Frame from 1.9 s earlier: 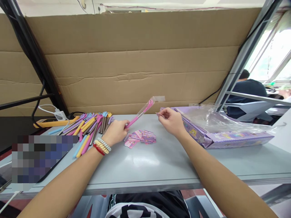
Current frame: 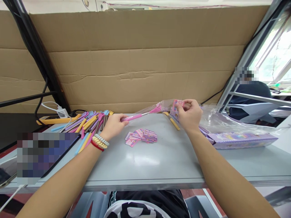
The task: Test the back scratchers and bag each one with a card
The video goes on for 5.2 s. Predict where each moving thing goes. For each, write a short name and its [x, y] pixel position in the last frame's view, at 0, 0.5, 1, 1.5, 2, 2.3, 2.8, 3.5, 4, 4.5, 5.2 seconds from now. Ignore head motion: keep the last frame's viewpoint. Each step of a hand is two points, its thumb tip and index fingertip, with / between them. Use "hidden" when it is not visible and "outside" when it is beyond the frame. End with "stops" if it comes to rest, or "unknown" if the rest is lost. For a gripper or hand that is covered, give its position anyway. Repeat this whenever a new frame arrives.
small pink card: [178, 105] [176, 106] [179, 106] [176, 108] [174, 108] [171, 108] [167, 107] [169, 110] [166, 110] [163, 109] [166, 110]
right hand: [176, 104]/[181, 104] [174, 105]/[177, 104] [176, 105]/[176, 103] [175, 107]/[174, 106] [172, 107]/[177, 107] [169, 109]/[176, 108] [167, 111]/[167, 108] [168, 114]/[169, 110] [167, 115]/[164, 112] [166, 115]/[167, 113] [169, 113]/[166, 111]

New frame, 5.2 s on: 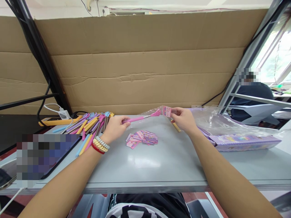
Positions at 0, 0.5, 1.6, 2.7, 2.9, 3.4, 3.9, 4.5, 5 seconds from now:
pink back scratcher in clear bag: [144, 117] [144, 118] [147, 119] [138, 109] [142, 111] [142, 114] [162, 117] [164, 122] [164, 122]
small pink card: [166, 111] [165, 112] [170, 112] [143, 82] [146, 87] [140, 91] [156, 104] [159, 111] [159, 111]
left hand: [130, 122]/[131, 122] [130, 123]/[131, 122] [133, 124]/[133, 124] [140, 126]/[136, 125] [143, 129]/[139, 128] [146, 126]/[145, 135] [145, 127]/[146, 131] [145, 134]/[145, 136] [144, 135]/[144, 136]
right hand: [170, 115]/[166, 112] [169, 116]/[168, 116] [169, 113]/[171, 118] [147, 137]/[146, 129] [141, 142]/[140, 137] [140, 139]/[150, 138] [163, 128]/[167, 130] [165, 129]/[168, 129] [161, 127]/[168, 128]

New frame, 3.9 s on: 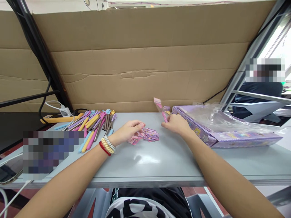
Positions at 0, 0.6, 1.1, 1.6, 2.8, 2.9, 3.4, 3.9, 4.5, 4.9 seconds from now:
small pink card: [157, 101] [160, 108] stops
empty clear plastic bag: hidden hidden hidden hidden hidden [202, 113] [189, 99] [151, 120] [140, 123] [140, 120]
left hand: [146, 124]/[147, 128] [147, 131]/[146, 133] [145, 132]/[145, 133] [136, 129]/[136, 128] [139, 137]/[136, 138] [139, 137]/[136, 138] [139, 137]/[136, 138] [137, 136]/[138, 131] [109, 117]/[110, 118] unknown
right hand: [164, 125]/[168, 127] [166, 127]/[169, 126] [162, 125]/[169, 126] [160, 122]/[162, 123] [184, 113]/[187, 111] [185, 119]/[188, 116] [190, 105]/[185, 102] [154, 123]/[150, 123] [155, 138]/[146, 138] [159, 134]/[149, 132]

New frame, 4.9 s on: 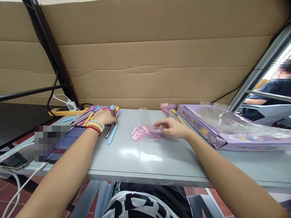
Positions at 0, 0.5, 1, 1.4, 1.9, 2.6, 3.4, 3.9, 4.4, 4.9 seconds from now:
purple telescopic back scratcher: [114, 122] [114, 122] [126, 122] [138, 122] [150, 123] [155, 120] [169, 104] [170, 103] [157, 109] [155, 117]
right hand: [163, 132]/[153, 129] [161, 130]/[155, 129] [161, 129]/[155, 128] [156, 121]/[157, 113] [155, 124]/[154, 125] [155, 117]/[154, 120] [213, 89]/[208, 103] [245, 95]/[243, 102] [175, 103]/[175, 112] [160, 113]/[158, 123]

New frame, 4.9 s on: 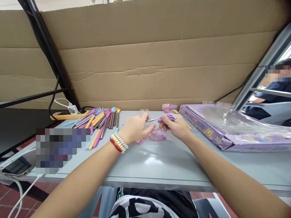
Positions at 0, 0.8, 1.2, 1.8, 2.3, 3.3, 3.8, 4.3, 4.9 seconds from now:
purple telescopic back scratcher: [157, 119] [174, 111] [173, 112] [173, 112] [175, 110] [180, 107] [182, 106] stops
purple handle grip: hidden hidden hidden hidden [120, 99] [139, 111] [140, 109] [146, 117] [141, 110]
left hand: [154, 125]/[146, 120] [101, 109]/[99, 111] [103, 115]/[96, 115] [101, 109]/[98, 110] [114, 100]/[115, 103] [132, 108]/[134, 105] [133, 106]/[133, 106] [137, 115]/[138, 111] [134, 108]/[133, 107]
right hand: [162, 115]/[161, 124] [172, 107]/[167, 110] [170, 108]/[166, 113] [168, 109]/[165, 113] [172, 106]/[168, 111] [179, 101]/[174, 105] [182, 101]/[179, 105] stops

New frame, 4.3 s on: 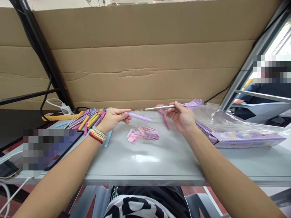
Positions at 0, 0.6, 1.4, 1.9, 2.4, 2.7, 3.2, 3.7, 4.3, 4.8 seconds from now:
purple handle grip: [139, 117] [134, 110] [134, 108] [135, 109] [134, 108] [136, 107] [135, 108] [137, 111] stops
left hand: [130, 115]/[132, 111] [127, 108]/[127, 108] [126, 106]/[125, 105] [126, 108]/[126, 107] [126, 107]/[125, 107] [128, 111]/[128, 108] [125, 109]/[127, 107] [124, 113]/[126, 110] [125, 113]/[126, 110] [127, 115]/[127, 112]
right hand: [174, 102]/[170, 105] [175, 102]/[172, 104] [175, 101]/[171, 104] [175, 101]/[173, 104] [177, 99]/[173, 102] [177, 99]/[174, 102] [180, 97]/[177, 102] [182, 96]/[179, 103] [187, 97]/[181, 102] [186, 98]/[179, 103]

